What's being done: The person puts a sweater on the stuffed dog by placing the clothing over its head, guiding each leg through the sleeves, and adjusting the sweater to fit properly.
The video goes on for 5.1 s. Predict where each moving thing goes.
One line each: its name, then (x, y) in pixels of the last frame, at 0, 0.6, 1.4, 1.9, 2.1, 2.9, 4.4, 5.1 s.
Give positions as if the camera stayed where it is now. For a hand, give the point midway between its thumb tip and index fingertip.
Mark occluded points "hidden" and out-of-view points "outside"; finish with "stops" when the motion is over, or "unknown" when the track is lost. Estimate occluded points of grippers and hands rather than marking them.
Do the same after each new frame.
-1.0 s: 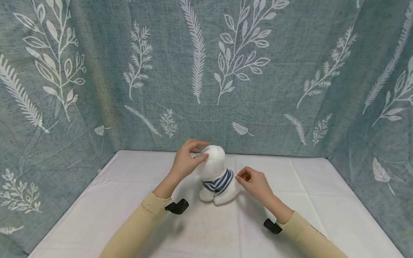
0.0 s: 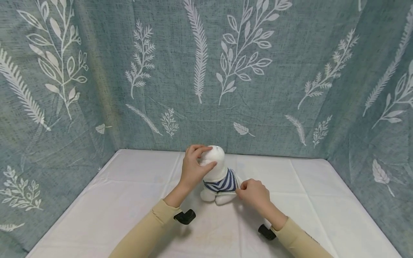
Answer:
left hand: (207, 154) (206, 155) (206, 156) (206, 156) (206, 156) (206, 156) (199, 149) (199, 156)
right hand: (231, 191) (227, 172) (227, 170) (220, 167) (221, 169) (223, 167) (210, 173) (216, 167)

